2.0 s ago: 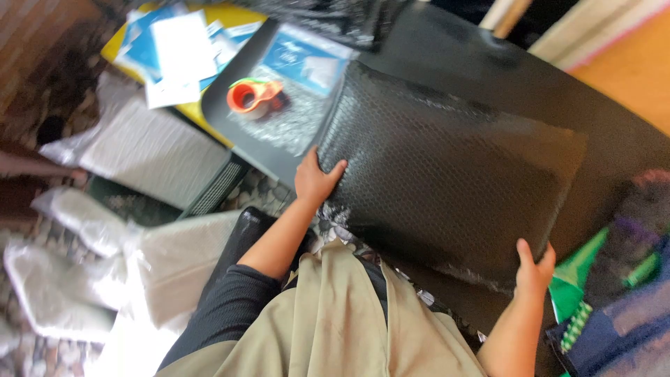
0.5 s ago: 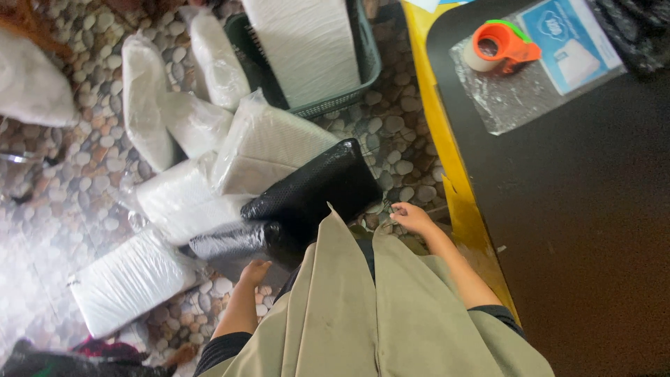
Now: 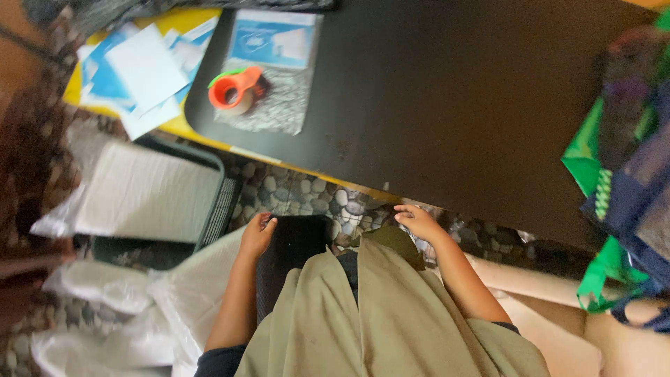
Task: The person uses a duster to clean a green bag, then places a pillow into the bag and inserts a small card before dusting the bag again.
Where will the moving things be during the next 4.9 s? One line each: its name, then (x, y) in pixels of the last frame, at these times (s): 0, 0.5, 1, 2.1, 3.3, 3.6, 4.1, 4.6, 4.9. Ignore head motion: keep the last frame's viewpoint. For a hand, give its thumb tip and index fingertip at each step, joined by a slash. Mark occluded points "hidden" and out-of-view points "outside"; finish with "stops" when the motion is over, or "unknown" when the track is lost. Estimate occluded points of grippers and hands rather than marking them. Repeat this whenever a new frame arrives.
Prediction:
green bag with clear panel: (586, 147) (586, 147) (607, 127) (550, 16) (461, 77) (445, 82) (424, 85) stops
feather duster: (620, 115) (620, 115) (620, 115) (620, 115) (620, 115) (620, 115) (638, 118) (415, 67) (399, 67)
left hand: (275, 218)/(269, 215) (449, 163)/(448, 157) (565, 164)/(541, 146) (438, 16)/outside (364, 52)/(376, 28) (336, 103)/(334, 80) (308, 119)/(297, 97) (348, 143)/(327, 112) (346, 147)/(322, 114)
right hand: (397, 218)/(395, 207) (529, 201)/(533, 193) (588, 169)/(619, 162) (594, 173)/(612, 175) (512, 185)/(533, 175) (511, 179)/(533, 170) (572, 194)/(605, 195) (468, 142)/(468, 137) (463, 109)/(461, 104)

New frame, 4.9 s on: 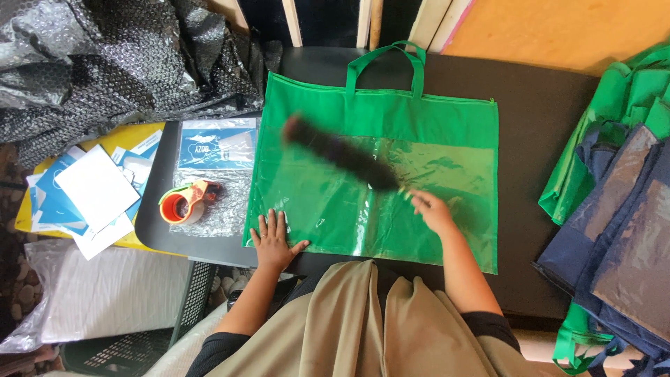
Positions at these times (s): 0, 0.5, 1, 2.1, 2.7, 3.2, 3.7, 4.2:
feather duster: (351, 159) (326, 171) (321, 179) (387, 194) (416, 165) (447, 225) (422, 244) (414, 227)
right hand: (415, 199)/(413, 192) (400, 201)/(394, 195) (394, 212)/(389, 206) (455, 228)/(451, 216) (474, 215)/(470, 206) (518, 270)/(510, 263) (501, 274)/(491, 267) (492, 270)/(482, 267)

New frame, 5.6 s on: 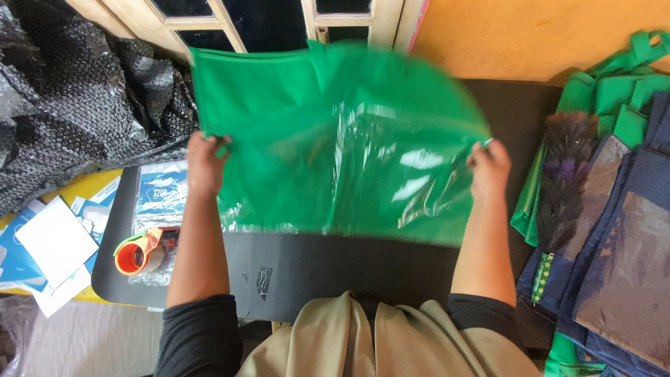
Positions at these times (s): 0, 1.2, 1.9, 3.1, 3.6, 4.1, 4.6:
green bag with clear panel: (340, 147) (344, 186) stops
feather duster: (560, 197) (560, 197) (303, 208) (277, 253) (300, 250) (358, 189) (387, 168)
left hand: (216, 136)/(213, 131) (226, 260)/(214, 253) (263, 261)/(242, 242) (266, 262)/(252, 272) (266, 261)/(247, 253) (265, 261)/(243, 241) (265, 260)/(244, 242)
right hand: (478, 146)/(480, 140) (509, 250)/(528, 243) (388, 248)/(388, 238) (360, 230)/(352, 224) (392, 233)/(383, 230) (439, 234)/(431, 225) (447, 226)/(441, 221)

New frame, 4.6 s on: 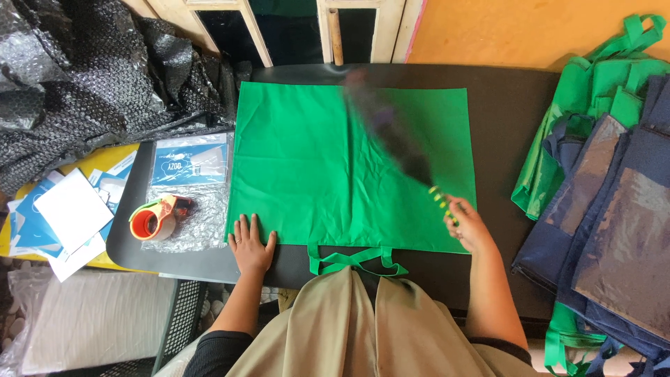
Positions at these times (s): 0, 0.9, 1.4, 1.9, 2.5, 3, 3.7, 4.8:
feather duster: (395, 138) (455, 172) (411, 211) (384, 224) (641, 163) (619, 189) stops
left hand: (274, 233)/(254, 215) (274, 234)/(253, 215) (274, 233)/(253, 215) (273, 234)/(253, 215) (276, 231)/(254, 213) (357, 234)/(351, 200) (432, 204)/(439, 207) (264, 230)/(261, 231)
right hand: (451, 201)/(445, 197) (511, 235)/(505, 231) (488, 246)/(480, 240) (468, 244)/(459, 239) (553, 241)/(602, 244) (447, 229)/(464, 217) (374, 227)/(388, 206) (439, 227)/(466, 219)

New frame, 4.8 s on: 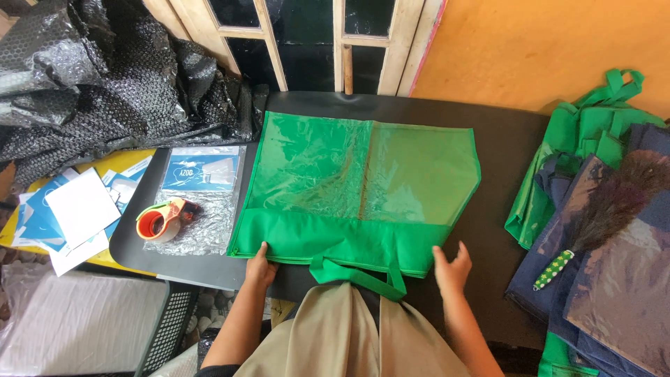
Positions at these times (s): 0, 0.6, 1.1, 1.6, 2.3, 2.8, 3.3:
left hand: (264, 241)/(260, 242) (266, 238)/(262, 242) (264, 240)/(261, 242) (249, 258)/(243, 253) (232, 279)/(236, 273) (79, 343)/(77, 339) (39, 310)/(35, 311)
right hand: (435, 249)/(461, 244) (473, 225)/(462, 221) (479, 271)/(489, 280) (485, 273)/(499, 277) (240, 250)/(235, 246) (116, 275)/(112, 275) (165, 271)/(169, 271)

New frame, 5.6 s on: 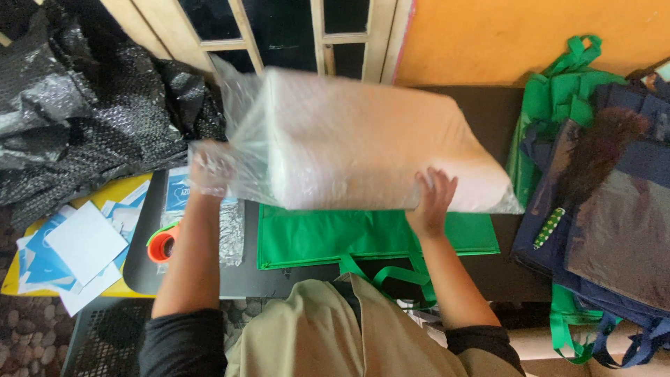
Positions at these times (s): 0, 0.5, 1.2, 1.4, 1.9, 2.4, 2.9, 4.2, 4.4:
feather duster: (586, 168) (586, 168) (585, 159) (529, 102) (369, 120) (347, 136) (364, 133) (382, 159) (388, 161)
white pillow in clear plastic: (375, 145) (366, 180) stops
left hand: (232, 180)/(222, 164) (289, 222)/(260, 214) (299, 228)/(274, 223) (296, 228)/(273, 222) (292, 228)/(264, 218) (293, 227)/(266, 216) (296, 225)/(269, 214) (326, 206)/(313, 197) (327, 206)/(312, 189)
right hand: (410, 191)/(415, 177) (467, 220)/(484, 206) (531, 218)/(540, 215) (512, 190)/(498, 192) (414, 176)/(412, 164) (407, 188)/(403, 177) (418, 188)/(414, 179) (464, 209)/(458, 199) (460, 200)/(456, 194)

